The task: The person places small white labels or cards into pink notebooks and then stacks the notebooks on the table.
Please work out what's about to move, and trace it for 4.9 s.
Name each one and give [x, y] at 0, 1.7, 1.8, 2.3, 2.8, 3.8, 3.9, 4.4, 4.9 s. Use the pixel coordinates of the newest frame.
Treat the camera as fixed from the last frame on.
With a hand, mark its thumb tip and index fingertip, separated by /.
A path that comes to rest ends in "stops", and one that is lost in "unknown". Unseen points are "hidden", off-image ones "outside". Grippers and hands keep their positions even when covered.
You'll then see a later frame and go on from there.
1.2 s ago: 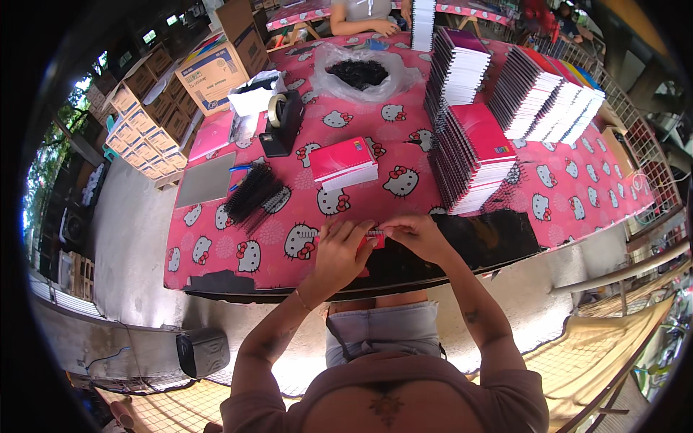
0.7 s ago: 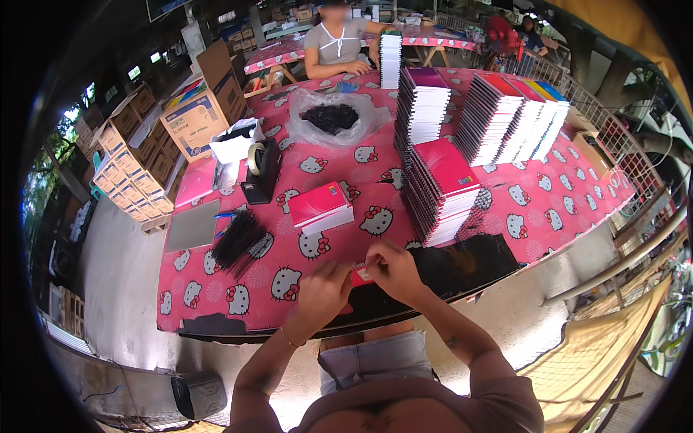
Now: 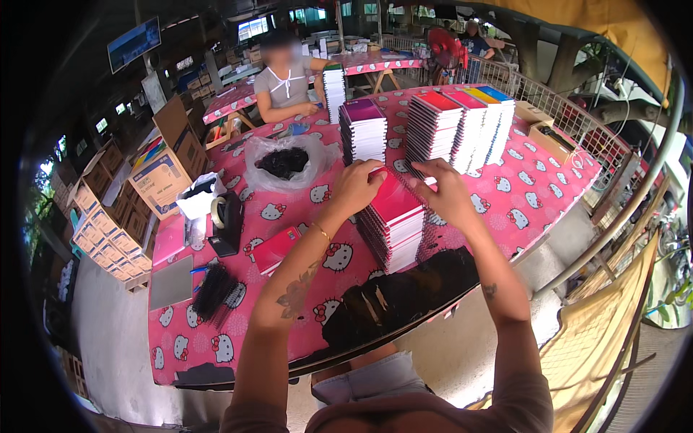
pink notebook: [277, 248] [307, 318] [307, 317] [314, 317] [315, 312] [236, 348] [236, 348] [236, 348] [303, 318]
left hand: [384, 172]/[381, 165] [309, 328]/[303, 308] [311, 329]/[305, 309] [243, 308]/[246, 296] [240, 313]/[245, 308] outside/[290, 432] outside/[307, 427] [288, 303]/[276, 272] [225, 304]/[219, 293]
right hand: [415, 183]/[414, 166] [327, 312]/[327, 291] [329, 314]/[330, 295] [334, 313]/[338, 299] [334, 304]/[340, 285] [278, 411]/[256, 389] [277, 406]/[254, 383] [275, 382]/[261, 356] [328, 318]/[318, 285]

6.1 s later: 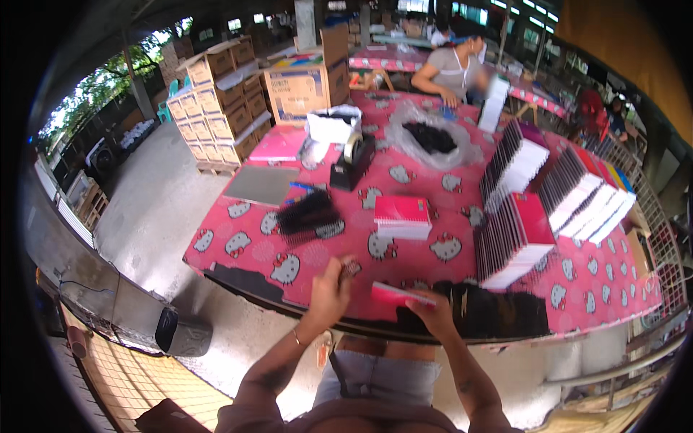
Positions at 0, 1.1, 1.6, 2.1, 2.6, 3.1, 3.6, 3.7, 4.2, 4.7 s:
pink notebook: [402, 297] [403, 294] [410, 298] [420, 297] [412, 301] [407, 300] [403, 301] [398, 303] [408, 302] [410, 300]
black spiral binding coil: [349, 270] [360, 279] [368, 278] [380, 268] hidden hidden hidden hidden hidden hidden
left hand: [359, 273]/[359, 258] [363, 286]/[363, 277] [380, 290]/[381, 277] [406, 298]/[391, 255] [404, 303]/[394, 258] [405, 326]/[403, 286] [411, 324]/[410, 287] [409, 329]/[411, 295] [408, 308]/[413, 296] [410, 302]/[413, 295]
right hand: [409, 303]/[409, 292] [407, 302]/[407, 290] [409, 303]/[408, 293] [410, 297]/[411, 287] [402, 301]/[400, 289] [397, 305]/[396, 291] [391, 308]/[390, 297] [392, 309]/[392, 296] [416, 310]/[417, 301] [417, 308]/[417, 298]

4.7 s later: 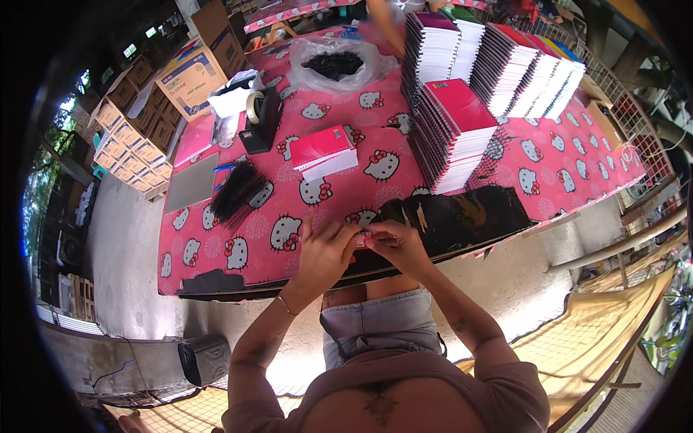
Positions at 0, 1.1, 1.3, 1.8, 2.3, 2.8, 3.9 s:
pink notebook: [349, 238] [356, 236] [359, 239] [452, 61] [460, 103] stops
pink notebook: [322, 146] [322, 146] [322, 146] [322, 146] [322, 146] [322, 144] [367, 225]
left hand: [358, 238]/[359, 229] [354, 240]/[356, 229] [357, 239]/[360, 228] [423, 97]/[439, 83] [440, 125]/[453, 113] [317, 166]/[319, 154] [272, 189]/[268, 178]
right hand: [371, 240]/[367, 230] [369, 237]/[370, 224] [372, 237]/[371, 224] [500, 137]/[509, 114] [482, 139]/[493, 113] [428, 206]/[427, 196] [375, 226]/[376, 214]

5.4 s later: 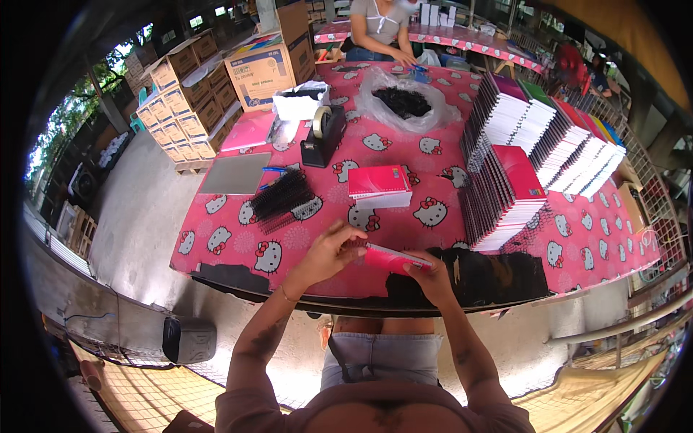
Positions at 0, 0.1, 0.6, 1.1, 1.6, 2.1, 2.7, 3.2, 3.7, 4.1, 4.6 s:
pink notebook: [395, 261] [392, 263] [392, 265] [398, 273] [399, 271] [401, 277] [393, 268] [388, 272] [387, 268] [386, 269] [422, 255]
black spiral binding coil: [355, 242] [349, 242] [326, 227] [340, 224] [373, 243] [387, 255] [388, 257] hidden hidden hidden hidden
left hand: [364, 245]/[361, 240] [363, 252]/[362, 241] [385, 266]/[369, 226] [384, 267]/[377, 235] [390, 287]/[376, 247] [394, 293]/[383, 246] [404, 302]/[401, 258] [404, 287]/[401, 249] [397, 273]/[400, 259] [398, 275]/[399, 261] [428, 258]/[429, 240]
right hand: [404, 267]/[402, 255] [403, 267]/[401, 255] [404, 267]/[405, 254] [402, 272]/[402, 258] [403, 274]/[403, 259] [402, 279]/[401, 262] [399, 275]/[396, 259] [391, 278]/[389, 267] [389, 277]/[387, 265] [414, 273]/[413, 267] [438, 259]/[456, 231]

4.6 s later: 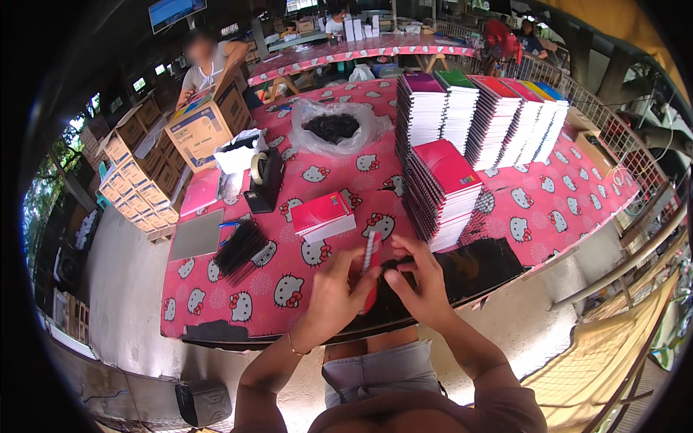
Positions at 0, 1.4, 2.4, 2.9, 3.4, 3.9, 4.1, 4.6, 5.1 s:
pink notebook: [369, 273] [447, 162] stops
pink notebook: [321, 211] [317, 211] [356, 274] [358, 280] [352, 282] [350, 281] [352, 283] [354, 280] [345, 290]
black spiral binding coil: hidden hidden hidden [247, 264] [297, 276] [304, 277] [305, 277] [310, 260] [327, 273]
left hand: [373, 275]/[371, 257] [322, 230]/[321, 220] [343, 280]/[344, 259] [267, 265]/[263, 262] [307, 284]/[305, 275] [311, 280]/[308, 284] [313, 277]/[310, 278] [349, 294]/[327, 264] [347, 290]/[317, 256]
right hand: [382, 273]/[392, 243] [401, 204]/[403, 166] [363, 274]/[372, 259] [367, 281]/[372, 271] [363, 286]/[359, 274] [362, 285]/[358, 274] [363, 284]/[359, 275] [364, 280]/[360, 269] [353, 286]/[348, 272]

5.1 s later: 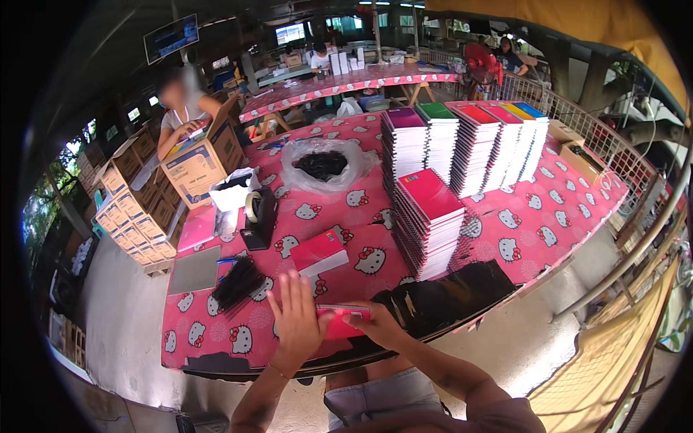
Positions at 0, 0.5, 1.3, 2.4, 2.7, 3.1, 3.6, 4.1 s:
pink notebook: [341, 322] [342, 332] [344, 328] [348, 327] [378, 232] [430, 193] stops
pink notebook: [317, 250] [317, 250] [317, 250] [317, 250] [317, 250] [317, 250] [316, 249] [365, 312]
left hand: [343, 321]/[312, 290] [359, 335]/[332, 298] [353, 333]/[347, 312] [347, 329]/[348, 315] [352, 251]/[363, 236] [407, 208]/[421, 201] [314, 267]/[316, 258] [303, 298]/[297, 286]
right hand: [348, 317]/[344, 304] [346, 327]/[342, 315] [348, 331]/[344, 321] [362, 321]/[365, 314] [437, 254]/[456, 227] [451, 218]/[459, 196] [495, 252]/[499, 230] [370, 313]/[377, 295]

